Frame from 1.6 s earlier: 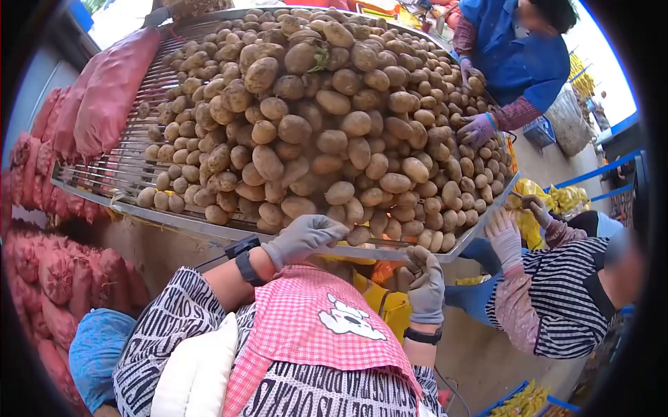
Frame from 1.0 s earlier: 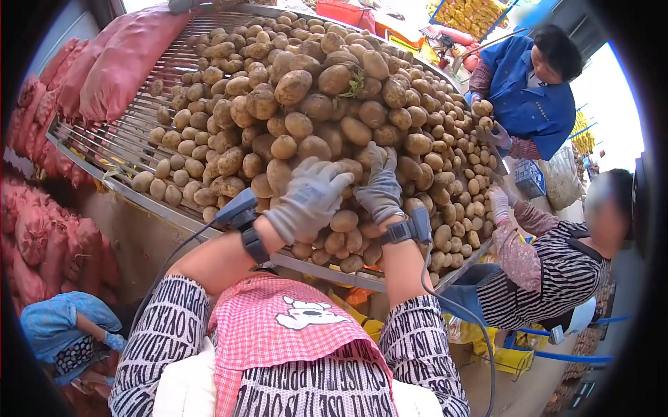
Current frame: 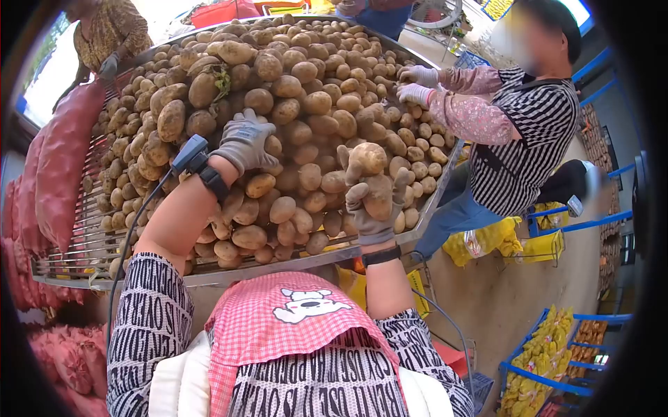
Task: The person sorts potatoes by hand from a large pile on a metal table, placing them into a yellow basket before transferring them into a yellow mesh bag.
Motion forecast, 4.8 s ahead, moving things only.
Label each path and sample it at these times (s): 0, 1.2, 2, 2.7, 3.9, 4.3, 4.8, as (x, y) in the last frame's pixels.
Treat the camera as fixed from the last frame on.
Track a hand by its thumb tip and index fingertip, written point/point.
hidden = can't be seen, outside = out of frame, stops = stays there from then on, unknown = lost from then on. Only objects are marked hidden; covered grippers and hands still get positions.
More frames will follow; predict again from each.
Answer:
handful of brown potatoes: (271, 147) (356, 169) (274, 99) (291, 92) (422, 333) (412, 309) hidden
handful of pale potatoes: hidden hidden (336, 101) (320, 89) (425, 353) (419, 321) hidden
left hand: (273, 166)/(270, 130) (351, 182)/(352, 166) (281, 95)/(273, 99) (276, 80)/(297, 87) (439, 314)/(432, 337) (416, 307)/(413, 308) (262, 246)/(267, 242)
right hand: (408, 171)/(366, 147) (410, 282)/(400, 277) (319, 132)/(325, 90) (299, 119)/(318, 84) (410, 355)/(436, 344) (415, 323)/(438, 320) (344, 244)/(343, 233)

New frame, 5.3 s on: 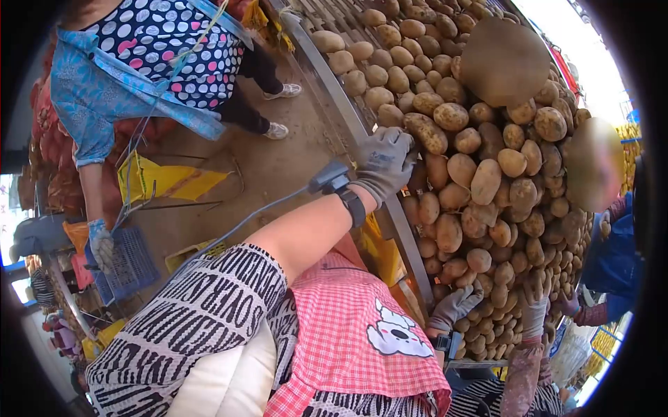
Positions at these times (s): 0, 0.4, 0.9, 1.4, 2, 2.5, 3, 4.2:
pair of oblong potatoes: hidden hidden hidden (444, 146) (443, 120) (461, 146) (451, 147) hidden
handful of tan potatoes: hidden hidden hidden (491, 228) (518, 223) (513, 203) (543, 278) hidden
left hand: (411, 155)/(407, 143) (408, 162)/(409, 148) (408, 169)/(409, 148) (429, 159)/(469, 129) (446, 139)/(449, 99) (441, 115)/(485, 142) (432, 113)/(480, 153) (443, 364)/(440, 364)
right hand: (512, 287)/(514, 281) (545, 307)/(545, 302) (470, 282)/(474, 277) (485, 248)/(505, 237) (501, 231)/(540, 219) (501, 222)/(525, 189) (537, 295)/(545, 267) (405, 386)/(404, 376)

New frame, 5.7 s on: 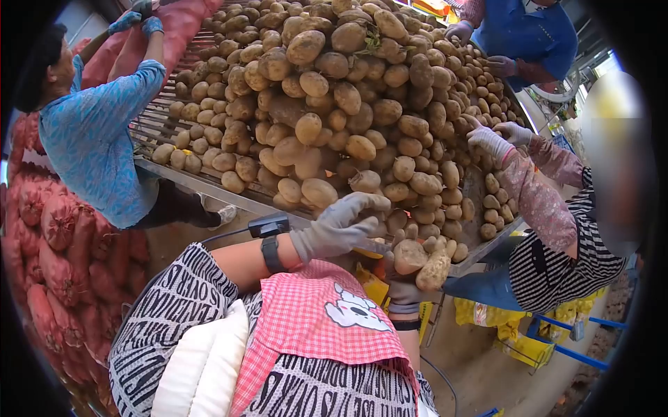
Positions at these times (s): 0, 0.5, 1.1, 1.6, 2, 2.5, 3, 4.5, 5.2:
handful of blemished potatoes: (423, 262) (433, 328) (318, 379) hidden hidden hidden hidden hidden hidden
pair of large tan potatoes: hidden hidden hidden hidden hidden hidden (295, 191) (388, 202) hidden
pair of oval potatoes: hidden hidden hidden hidden hidden hidden (446, 172) (459, 266) hidden
left hand: (372, 217)/(385, 204) (351, 228)/(361, 221) (401, 308)/(409, 312) (397, 318)/(402, 324) (375, 267)/(386, 266) (323, 239)/(329, 231) (305, 207)/(307, 185) (371, 156)/(414, 192) (419, 293)/(416, 294)
right hand: (442, 256)/(428, 232) (450, 330)/(449, 313) (322, 392)/(328, 383) outside/(308, 414) (416, 339)/(411, 329) (429, 212)/(442, 192) (431, 176)/(442, 164) (485, 284)/(474, 255) (419, 340)/(418, 332)

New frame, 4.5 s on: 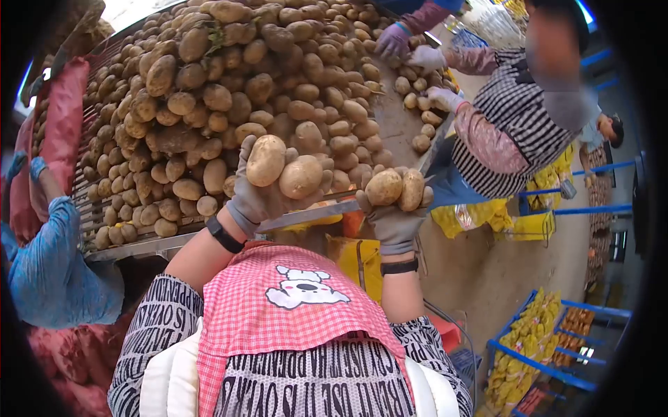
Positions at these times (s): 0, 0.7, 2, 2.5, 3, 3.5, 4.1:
pair of golden potatoes: hidden hidden (371, 120) (320, 112) (259, 146) (363, 197) (401, 267)
pair of large brown potatoes: hidden hidden (246, 114) (238, 71) (216, 180) (297, 136) (393, 236)
left hand: (248, 137)/(300, 146) (380, 233)/(379, 234) (231, 130)/(246, 105) (250, 79)/(230, 54) (195, 155)/(217, 175) (279, 120)/(310, 126) (396, 220)/(396, 227)
right hand: (433, 192)/(405, 171) (410, 274)/(406, 267) (386, 110)/(369, 105) (325, 106)/(314, 98) (272, 130)/(246, 135) (417, 199)/(365, 174) (414, 270)/(408, 269)

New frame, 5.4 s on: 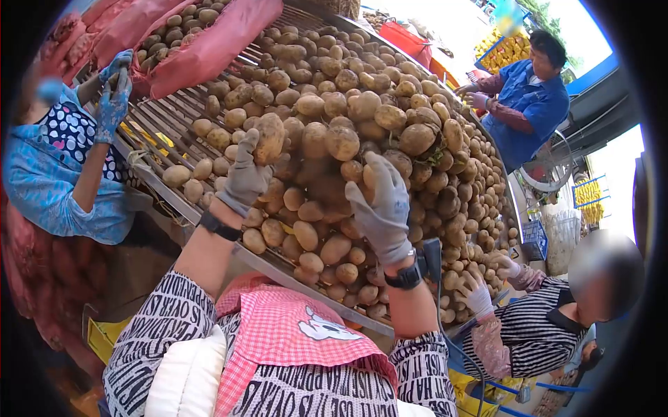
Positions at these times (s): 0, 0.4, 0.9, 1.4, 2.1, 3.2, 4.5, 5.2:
handful of large muddy potatoes: (268, 139) (304, 134) (328, 129) (430, 368) hidden hidden hidden hidden
round muddy potato: (374, 175) (371, 156) (428, 278) (391, 400) hidden hidden hidden hidden
brown potato: hidden hidden hidden hidden hidden (371, 274) (290, 411) hidden
left hand: (249, 130)/(276, 125) (298, 153)/(316, 128) (317, 119)/(335, 119) (443, 351)/(433, 368) (366, 306)/(368, 307) (334, 215)/(328, 181) (420, 365)/(420, 365) (400, 317)/(403, 314)
right hand: (352, 187)/(372, 155) (346, 163)/(379, 133) (449, 287)/(423, 256) (399, 412)/(398, 393) (380, 337)/(375, 328) (362, 287)/(361, 276) outside/(296, 413) (371, 395)/(373, 386)

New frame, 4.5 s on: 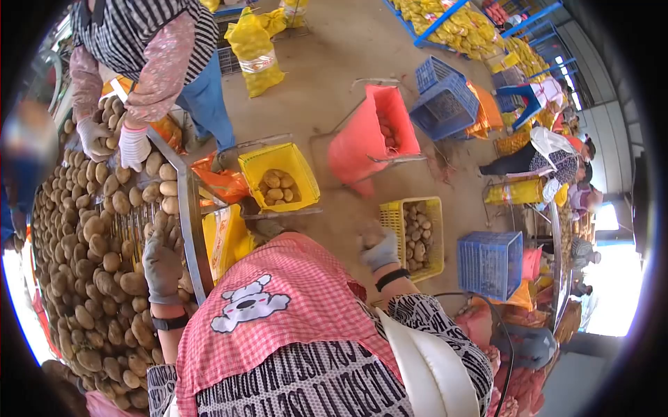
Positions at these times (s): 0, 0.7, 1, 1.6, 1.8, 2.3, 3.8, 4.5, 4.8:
pair of oblong brown potatoes: hidden hidden hidden hidden hidden (131, 289) (150, 279) (282, 205) (293, 202)
pair of smooth pale potatoes: hidden hidden hidden hidden hidden hidden (149, 353) (158, 282) (246, 207)
left hand: (152, 235)/(162, 214) (140, 309)/(139, 301) (169, 356)/(163, 351) (180, 380)/(179, 386) (183, 371)/(180, 381) (170, 354)/(167, 365) (147, 346)/(141, 351) (129, 271)/(152, 254) (223, 186)/(243, 189)
right hand: (382, 226)/(371, 222) (265, 192)/(256, 192) (156, 236)/(157, 234) (138, 340)/(129, 344) (138, 337)/(127, 338) (110, 281)/(117, 291) (141, 273)/(143, 276) (286, 183)/(272, 188) (295, 178)/(285, 181)

